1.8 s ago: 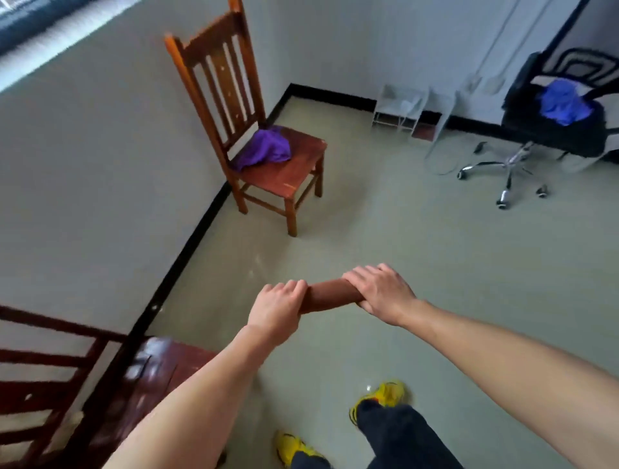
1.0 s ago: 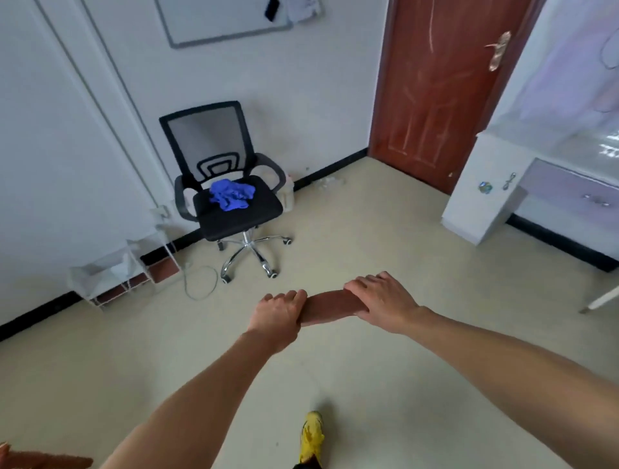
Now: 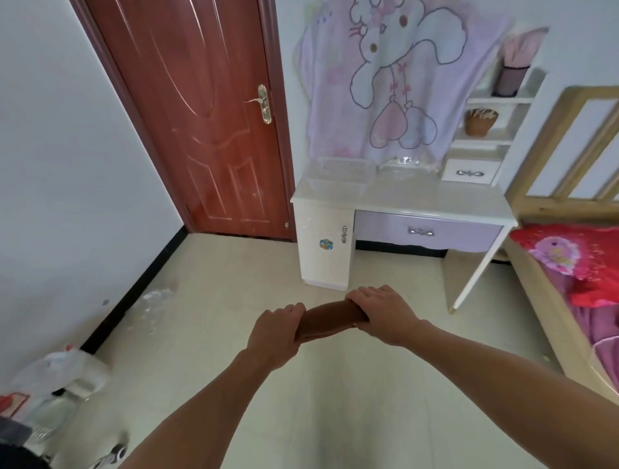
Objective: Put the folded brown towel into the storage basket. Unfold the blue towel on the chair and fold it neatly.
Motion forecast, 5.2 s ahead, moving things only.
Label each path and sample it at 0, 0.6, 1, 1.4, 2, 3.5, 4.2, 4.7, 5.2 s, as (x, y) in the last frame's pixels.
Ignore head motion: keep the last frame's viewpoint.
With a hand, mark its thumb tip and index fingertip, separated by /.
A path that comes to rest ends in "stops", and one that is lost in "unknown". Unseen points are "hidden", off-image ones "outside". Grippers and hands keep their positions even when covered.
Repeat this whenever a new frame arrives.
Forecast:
folded brown towel: (330, 319) (322, 189) (332, 160) (328, 156) (323, 173) hidden hidden hidden hidden
left hand: (298, 329)/(301, 315) (304, 197)/(304, 189) (321, 169)/(318, 163) (323, 162)/(317, 160) (319, 177)/(317, 181) (252, 234)/(246, 240) (114, 416)/(107, 428) outside outside
right hand: (352, 321)/(348, 302) (337, 192)/(336, 181) (346, 155)/(344, 146) (336, 148)/(334, 146) (325, 166)/(325, 165) (247, 198)/(239, 203) (112, 338)/(102, 349) outside outside

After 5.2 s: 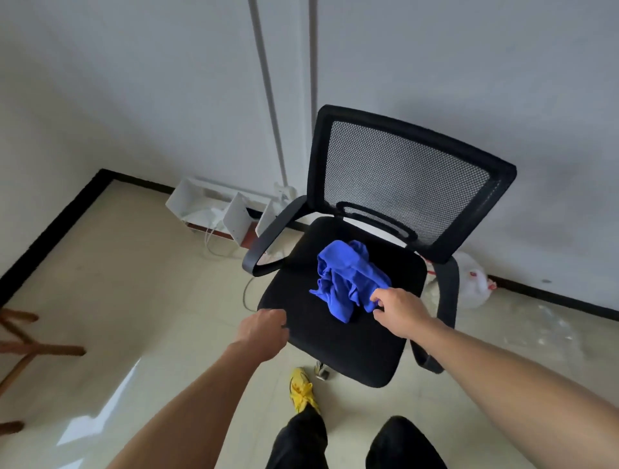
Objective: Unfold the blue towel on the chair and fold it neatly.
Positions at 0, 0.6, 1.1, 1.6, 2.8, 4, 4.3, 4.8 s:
blue towel: (348, 278) (344, 278) (347, 292) (351, 294) (347, 299) (346, 302) (340, 315) (350, 307)
left hand: (284, 325)/(284, 323) (321, 293)/(313, 282) (314, 315)/(304, 318) (339, 287)/(329, 268) (314, 297)/(317, 303) (340, 279)/(334, 281) (313, 288)/(303, 288) (345, 273)/(343, 271)
right hand: (375, 310)/(371, 299) (361, 268)/(368, 258) (385, 269)/(382, 274) (380, 296)/(391, 289) (386, 276)/(386, 280) (377, 272)/(378, 282) (394, 310)/(400, 320) (410, 278)/(412, 284)

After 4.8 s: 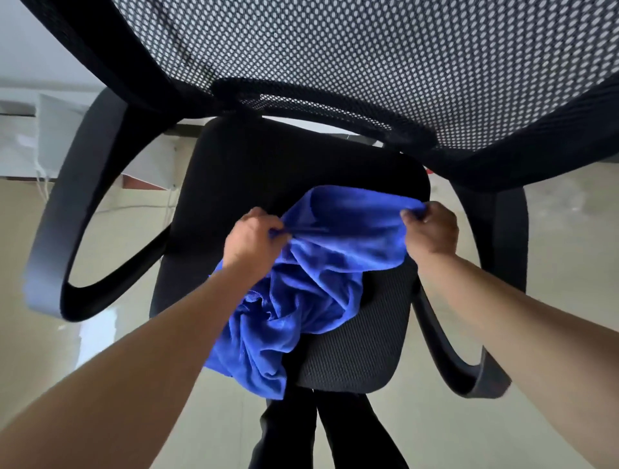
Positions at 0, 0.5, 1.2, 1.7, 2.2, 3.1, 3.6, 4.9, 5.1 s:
blue towel: (309, 274) (296, 249) (296, 247) (298, 247) (293, 267) (301, 252) (295, 260) (289, 302) (285, 312)
left hand: (286, 231)/(281, 226) (234, 166)/(225, 172) (243, 137)/(229, 139) (229, 159)/(218, 181) (205, 270)/(201, 273) (237, 145)/(228, 141) (207, 285)/(197, 281) (178, 425)/(165, 438) (188, 424)/(176, 444)
right hand: (407, 208)/(411, 215) (389, 184)/(396, 204) (395, 166)/(409, 184) (396, 190)/(402, 205) (361, 314)/(369, 321) (402, 184)/(413, 186) (371, 312)/(379, 309) (291, 372)/(298, 371) (317, 377)/(318, 365)

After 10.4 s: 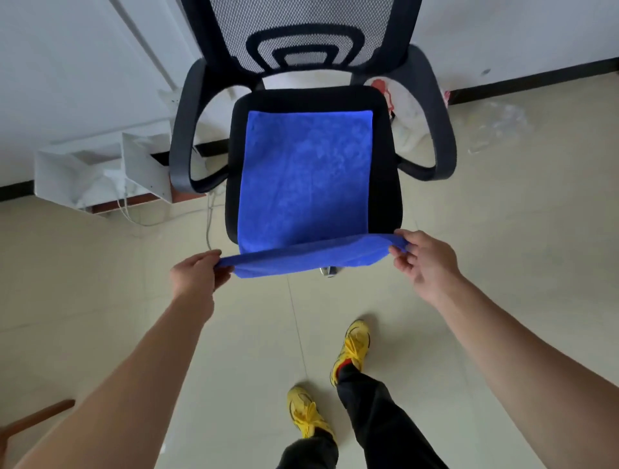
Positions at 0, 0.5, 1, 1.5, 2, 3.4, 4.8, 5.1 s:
blue towel: (308, 198) (307, 170) (303, 165) (304, 172) (304, 166) (309, 167) (299, 178) (300, 181)
left hand: (215, 260)/(220, 256) (224, 156)/(230, 151) (244, 113)/(247, 112) (245, 111)/(246, 119) (249, 123)/(238, 129) (249, 225)/(243, 229) (228, 235)/(227, 236) (242, 235)/(234, 232)
right hand: (402, 241)/(396, 233) (393, 165)/(388, 156) (369, 134)/(369, 126) (369, 115)/(369, 122) (367, 138)/(376, 142) (375, 212)/(373, 227) (350, 233)/(356, 238) (360, 240)/(366, 248)

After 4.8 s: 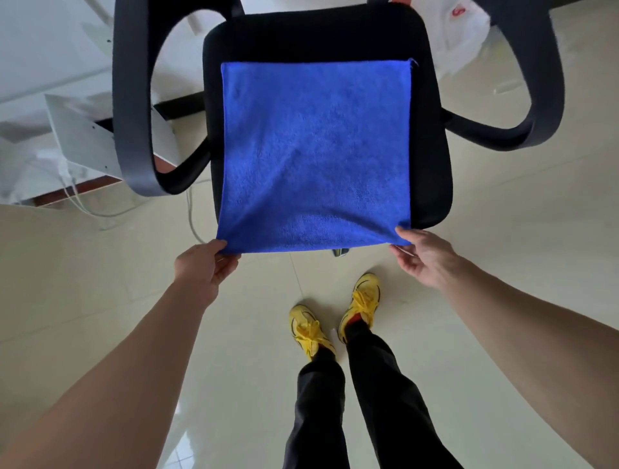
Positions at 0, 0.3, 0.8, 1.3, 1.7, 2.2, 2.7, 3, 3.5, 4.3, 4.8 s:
blue towel: (316, 158) (318, 162) (322, 185) (323, 146) (323, 133) (322, 133) (321, 131) (314, 137) (315, 134) (320, 135) (355, 125)
left hand: (225, 246)/(223, 247) (243, 242)/(232, 240) (225, 264)/(217, 266) (233, 157)/(230, 139) (230, 97)/(230, 94) (237, 97)/(223, 110) (228, 151)/(217, 126) (288, 128)/(284, 106) (281, 154)/(268, 128) (266, 165)/(250, 140) (290, 172)/(279, 147)
right hand: (390, 229)/(396, 233) (403, 238)/(411, 246) (434, 240)/(439, 243) (427, 149)/(428, 144) (409, 88)/(413, 91) (404, 73)/(412, 94) (416, 145)/(423, 130) (320, 122)/(320, 104) (343, 146)/(349, 118) (384, 114)/(408, 126) (422, 92)/(430, 98)

